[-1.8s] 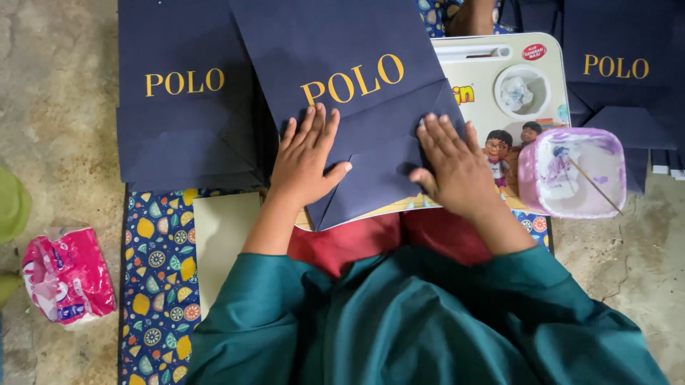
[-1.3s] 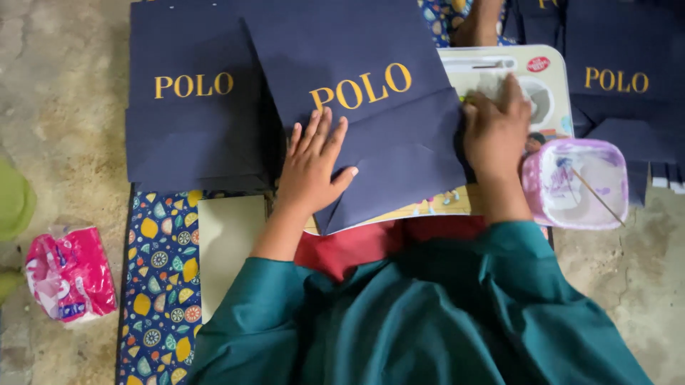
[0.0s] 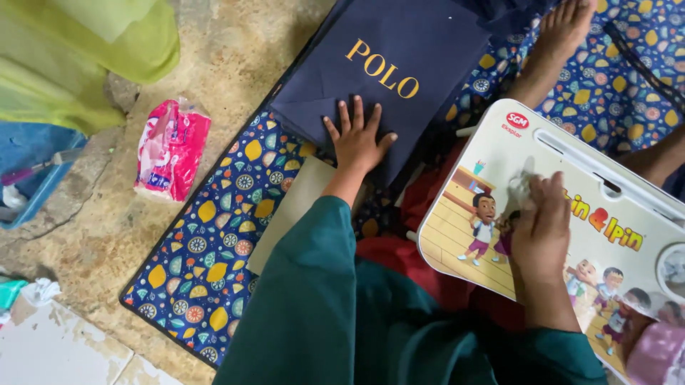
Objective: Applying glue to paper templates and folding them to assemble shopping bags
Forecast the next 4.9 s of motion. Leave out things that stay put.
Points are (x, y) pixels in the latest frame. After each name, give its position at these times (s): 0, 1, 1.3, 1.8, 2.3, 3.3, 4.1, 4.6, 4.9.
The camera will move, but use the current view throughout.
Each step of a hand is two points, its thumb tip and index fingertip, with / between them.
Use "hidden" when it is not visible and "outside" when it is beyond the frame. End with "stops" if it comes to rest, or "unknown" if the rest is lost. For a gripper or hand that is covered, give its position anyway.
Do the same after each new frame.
navy POLO paper bag: (385, 70) (434, 77) stops
crumpled white tissue: (524, 184) (554, 227) stops
stack of navy POLO bags with open bottom flaps: outside outside outside outside outside (679, 374) stops
left hand: (395, 135)/(377, 105) (587, 325)/(606, 296) (578, 321)/(601, 294) (579, 321)/(598, 299) (576, 316)/(591, 289) (582, 317)/(599, 292) (589, 318)/(607, 295) (573, 308)/(586, 284) (571, 306)/(580, 284)
right hand: (529, 206)/(555, 178) outside outside (664, 313)/(681, 318) (635, 328)/(660, 332) (681, 288)/(662, 276) (622, 317)/(639, 309) (638, 241)/(648, 237) (635, 235)/(649, 230)

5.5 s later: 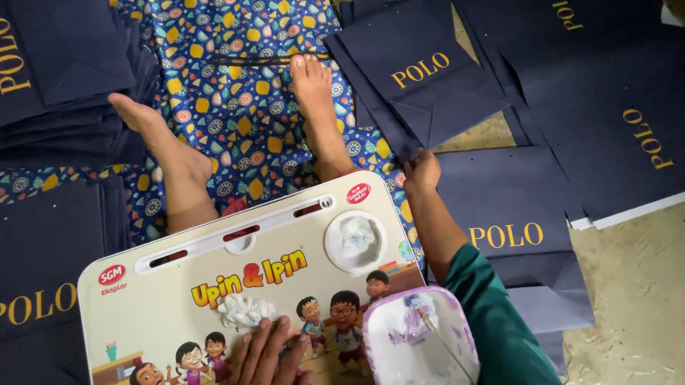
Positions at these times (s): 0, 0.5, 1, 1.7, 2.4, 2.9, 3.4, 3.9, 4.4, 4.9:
small stack of folded navy POLO bags: (420, 73) (422, 68) (533, 200) (547, 224) (547, 224) (547, 224) (547, 224) (547, 224) hidden hidden
navy POLO paper bag: hidden hidden (408, 60) (408, 60) (408, 60) (401, 56) (403, 60) (445, 69) (499, 216) (540, 229)
left hand: (308, 373)/(306, 338) (310, 369)/(307, 333) (313, 370)/(309, 333) (319, 357)/(308, 329) unknown
right hand: (419, 152)/(427, 161) (426, 127)/(427, 137) (519, 290)/(518, 305) (428, 154)/(421, 155) (399, 117)/(401, 119) (355, 135)/(345, 120) (370, 124)/(363, 114) (465, 137)/(456, 129) (502, 291)/(516, 297) (535, 312)/(548, 317)

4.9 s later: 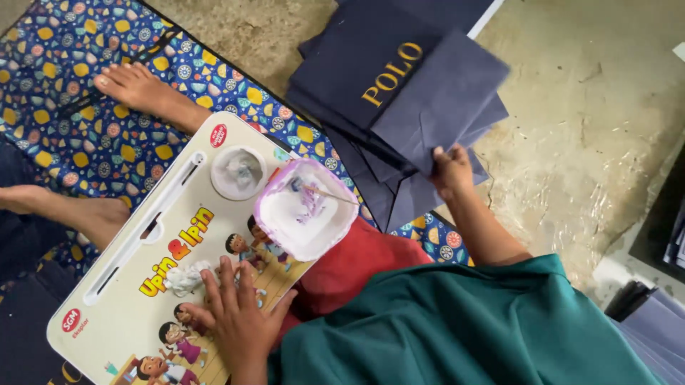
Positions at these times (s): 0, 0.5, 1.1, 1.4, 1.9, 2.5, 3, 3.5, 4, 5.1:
crumpled white tissue: (187, 277) (187, 277) (187, 277) (187, 277) (187, 277) (187, 277) (187, 277) (187, 277) (187, 277) (167, 295)
navy POLO paper bag: (401, 80) (417, 98) (412, 122) (417, 115) (569, 128) (88, 289) (104, 353) (115, 334) (129, 328) (68, 375)
left hand: (295, 292)/(244, 262) (296, 292)/(246, 263) (298, 305)/(244, 273) (324, 320)/(309, 304) (427, 312)/(377, 258) outside outside outside outside outside
right hand: (436, 148)/(446, 145) (422, 178)/(422, 179) (447, 185)/(450, 194) (467, 171)/(464, 174) (559, 190)/(529, 155) (175, 358)/(139, 360) (191, 380)/(152, 371) (204, 380)/(171, 372) (213, 373)/(181, 371) (180, 340)/(154, 323)

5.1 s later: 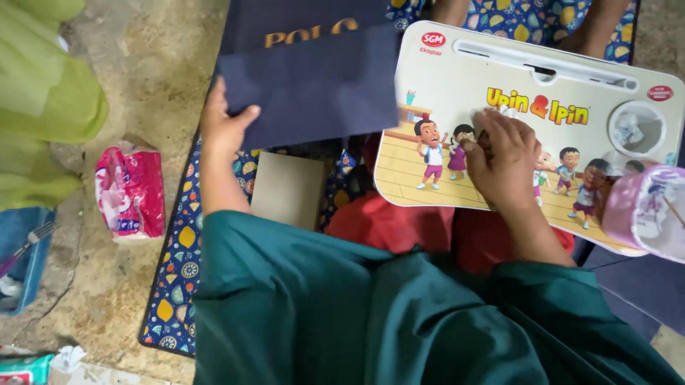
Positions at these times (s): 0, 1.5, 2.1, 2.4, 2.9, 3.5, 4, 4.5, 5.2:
crumpled white tissue: (495, 113) (518, 134) stops
navy POLO paper bag: (310, 48) (271, 48) stops
navy POLO paper bag: hidden (661, 238) outside outside outside (476, 103) (426, 112) (425, 112) (378, 68)
left hand: (263, 107)/(229, 76) (651, 324)/(677, 330) (649, 342)/(667, 348) (676, 368)/outside (674, 250)/outside (406, 174)/(368, 127) (378, 174)/(342, 133) (374, 175)/(342, 131) (306, 129)/(271, 80)
right hand: (464, 145)/(479, 116) (653, 318)/(648, 320) outside outside outside (571, 214)/(571, 200) (491, 220)/(496, 200) (474, 199)/(483, 171) (476, 164)/(492, 123)

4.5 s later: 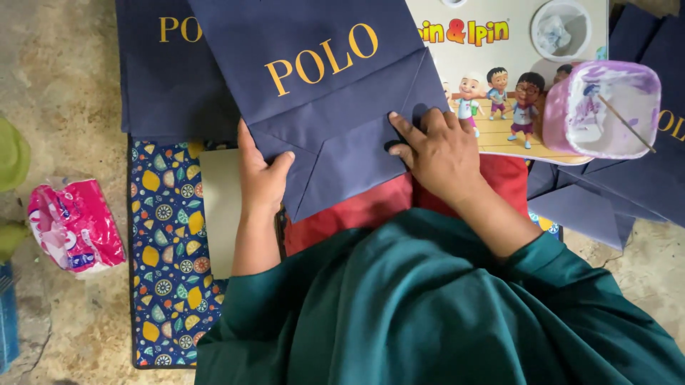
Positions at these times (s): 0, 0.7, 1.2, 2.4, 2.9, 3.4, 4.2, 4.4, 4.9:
navy POLO paper bag: (323, 70) (257, 35) (209, 40) (189, 38) stops
navy POLO paper bag: (666, 126) hidden hidden outside outside outside outside outside outside
navy POLO paper bag: (639, 95) (639, 95) (639, 95) (639, 95) (643, 91) (619, 84) (526, 58) (428, 59) outside
left hand: (292, 150)/(243, 112) (202, 120)/(141, 76) (264, 114)/(231, 89) (444, 87)/(447, 65) (452, 87)/(455, 66) (461, 94)/(473, 75) (528, 74)/(479, 3) (462, 81)/(404, 18) (301, 100)/(252, 67)
right hand: (390, 149)/(393, 117) (373, 112)/(374, 63) (350, 142)/(338, 117) (630, 197)/(634, 199) (647, 183)/(647, 198) outside outside outside outside

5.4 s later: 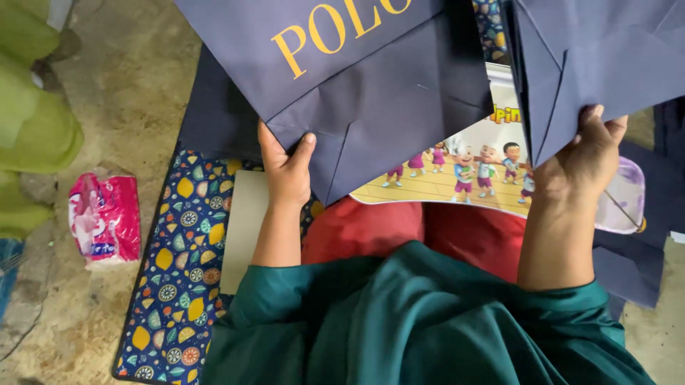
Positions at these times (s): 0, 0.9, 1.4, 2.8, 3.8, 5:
navy POLO paper bag: (599, 48) (437, 66) (369, 70) (269, 73) (273, 58) (239, 71)
navy POLO paper bag: (348, 53) (385, 180) (385, 180) (407, 94) (402, 100) (353, 76)
left hand: (310, 135)/(274, 106) (311, 148)/(302, 111) (311, 146)/(267, 95) (291, 115)/(268, 103) (305, 140)/(285, 113) (277, 183)/(294, 166)
right hand: (588, 109)/(614, 95) (475, 113)/(511, 98) (462, 107)/(476, 107) (459, 157)/(440, 150) (485, 156)/(493, 153) (438, 149)/(445, 154)

